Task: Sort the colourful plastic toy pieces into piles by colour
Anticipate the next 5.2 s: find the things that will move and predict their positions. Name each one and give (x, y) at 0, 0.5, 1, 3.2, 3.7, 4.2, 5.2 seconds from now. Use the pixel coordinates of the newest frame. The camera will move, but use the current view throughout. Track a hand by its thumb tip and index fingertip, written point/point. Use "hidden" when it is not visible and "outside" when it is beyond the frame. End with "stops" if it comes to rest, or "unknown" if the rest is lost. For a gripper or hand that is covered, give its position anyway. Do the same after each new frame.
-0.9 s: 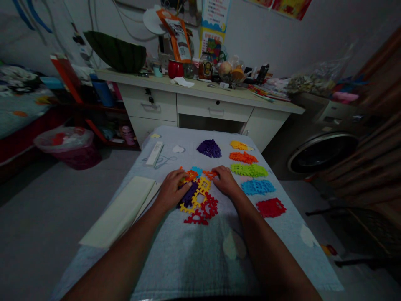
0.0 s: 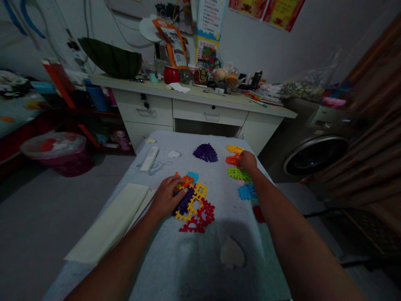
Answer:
orange plastic toy piece: (187, 181) (187, 181) (188, 182) (247, 162) hidden hidden hidden
yellow plastic toy piece: (200, 190) (200, 190) (200, 190) (200, 190) (202, 187) (206, 181) (208, 178)
yellow plastic frame piece: (196, 204) (196, 204) (196, 204) (196, 204) (198, 202) (200, 195) (203, 191)
red square plastic frame piece: (206, 216) (206, 216) (206, 216) (206, 216) (207, 213) (209, 208) (215, 210)
purple plastic toy piece: (187, 195) (187, 195) (187, 195) (187, 194) (188, 191) (188, 189) (181, 185)
lime green plastic toy piece: hidden hidden (181, 184) hidden (177, 181) (171, 179) (168, 180)
red triangular plastic piece: (192, 227) (192, 227) (192, 227) (195, 225) (197, 219) hidden hidden
left hand: (186, 189)/(186, 183) (186, 189)/(186, 183) (185, 191)/(186, 178) (191, 240)/(195, 191) (193, 232)/(197, 190) (196, 215)/(195, 186) (210, 224)/(219, 206)
right hand: (239, 159)/(239, 158) (214, 169)/(212, 166) (192, 182)/(189, 179) (247, 157)/(248, 159) (203, 193)/(199, 181) (203, 185)/(205, 171) (208, 185)/(208, 174)

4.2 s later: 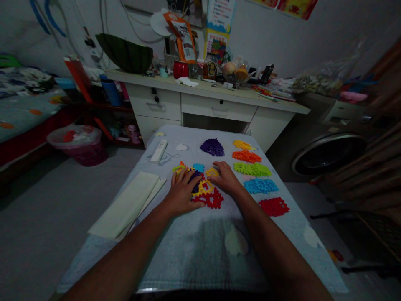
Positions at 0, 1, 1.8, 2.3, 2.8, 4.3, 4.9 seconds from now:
yellow plastic toy piece: (212, 173) (215, 171) (238, 144) (237, 143) (237, 142) hidden hidden
yellow plastic frame piece: (206, 186) (209, 182) (206, 174) (206, 176) (206, 176) (208, 175) (214, 170)
red square plastic frame piece: (215, 199) (220, 201) (215, 188) stops
purple plastic toy piece: (195, 180) (189, 175) (189, 175) (191, 174) (193, 174) stops
lime green plastic toy piece: (179, 170) (191, 166) stops
left hand: (202, 205)/(202, 177) (216, 213)/(225, 198) (213, 199)/(219, 189) (194, 176)/(187, 167) (196, 178)/(193, 167) (192, 174)/(190, 162) (193, 174)/(189, 164)
right hand: (209, 177)/(212, 164) (214, 178)/(215, 167) (237, 151)/(239, 145) unknown

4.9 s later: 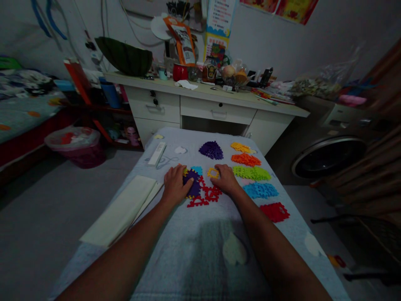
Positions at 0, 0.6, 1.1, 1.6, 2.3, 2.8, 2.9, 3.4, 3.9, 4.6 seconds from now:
yellow plastic frame piece: (213, 174) (236, 149) (243, 149) (250, 149) hidden hidden hidden hidden hidden hidden
red triangular plastic piece: (215, 192) (215, 192) (215, 192) (215, 192) (215, 191) (218, 188) (219, 186) (238, 158) (250, 154) (251, 158)
right hand: (213, 178)/(214, 167) (235, 154)/(236, 151) unknown

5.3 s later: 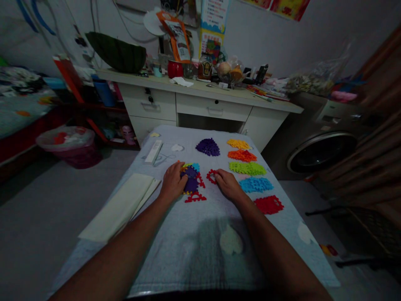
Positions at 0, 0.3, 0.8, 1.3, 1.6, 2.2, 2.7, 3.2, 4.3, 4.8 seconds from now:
red triangular plastic piece: (247, 154) (247, 154) (247, 154) (247, 154) (247, 154) (247, 154) (252, 158) (244, 153) hidden (251, 203)
red square plastic frame piece: (213, 176) (213, 176) (227, 162) (245, 150) (249, 149) (259, 205) stops
right hand: (215, 175)/(214, 179) (212, 182)/(214, 171) (228, 166)/(226, 158) (246, 153)/(246, 149) (251, 153)/(249, 148) (264, 211)/(255, 202) (252, 164)/(249, 160) (248, 155)/(243, 154) (240, 211)/(235, 204) (198, 174)/(194, 168)

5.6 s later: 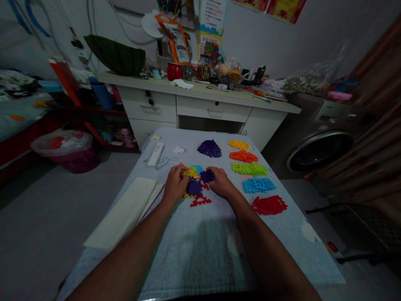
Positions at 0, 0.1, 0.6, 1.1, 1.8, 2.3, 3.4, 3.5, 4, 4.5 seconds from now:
purple plastic toy piece: (207, 176) (207, 175) (210, 151) stops
lime green plastic toy piece: (192, 170) (192, 169) (192, 170) (191, 169) (192, 171) (198, 166) (237, 167) hidden hidden hidden
right hand: (211, 184)/(206, 170) (210, 181)/(207, 170) (212, 156)/(213, 152) (213, 159)/(210, 155) (198, 177)/(194, 170) (206, 171)/(200, 169) (237, 167)/(235, 164) (222, 172)/(220, 169) (200, 180)/(197, 170) (202, 181)/(200, 174)

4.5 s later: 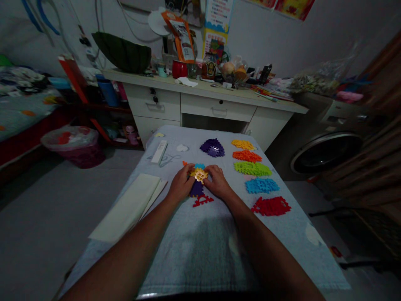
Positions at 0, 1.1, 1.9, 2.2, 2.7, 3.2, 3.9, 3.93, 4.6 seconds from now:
yellow plastic toy piece: (200, 175) (217, 171) (242, 144) (243, 144) hidden hidden hidden hidden hidden
yellow plastic toy piece: hidden (208, 170) (208, 170) (208, 170) (208, 170) (210, 167) (219, 168) (219, 166) (244, 141)
red triangular plastic piece: (202, 201) (202, 201) (208, 192) stops
left hand: (193, 177)/(196, 166) (197, 184)/(191, 164) (198, 198)/(198, 172) (199, 198)/(198, 171) (200, 181)/(198, 168) (196, 176)/(195, 170) stops
right hand: (205, 180)/(202, 173) (218, 176)/(218, 168) (245, 144)/(246, 142) (244, 143)/(245, 143) (226, 149)/(224, 147) (213, 168)/(211, 170) (219, 174)/(219, 166) (220, 172)/(221, 165) (245, 142)/(248, 141)

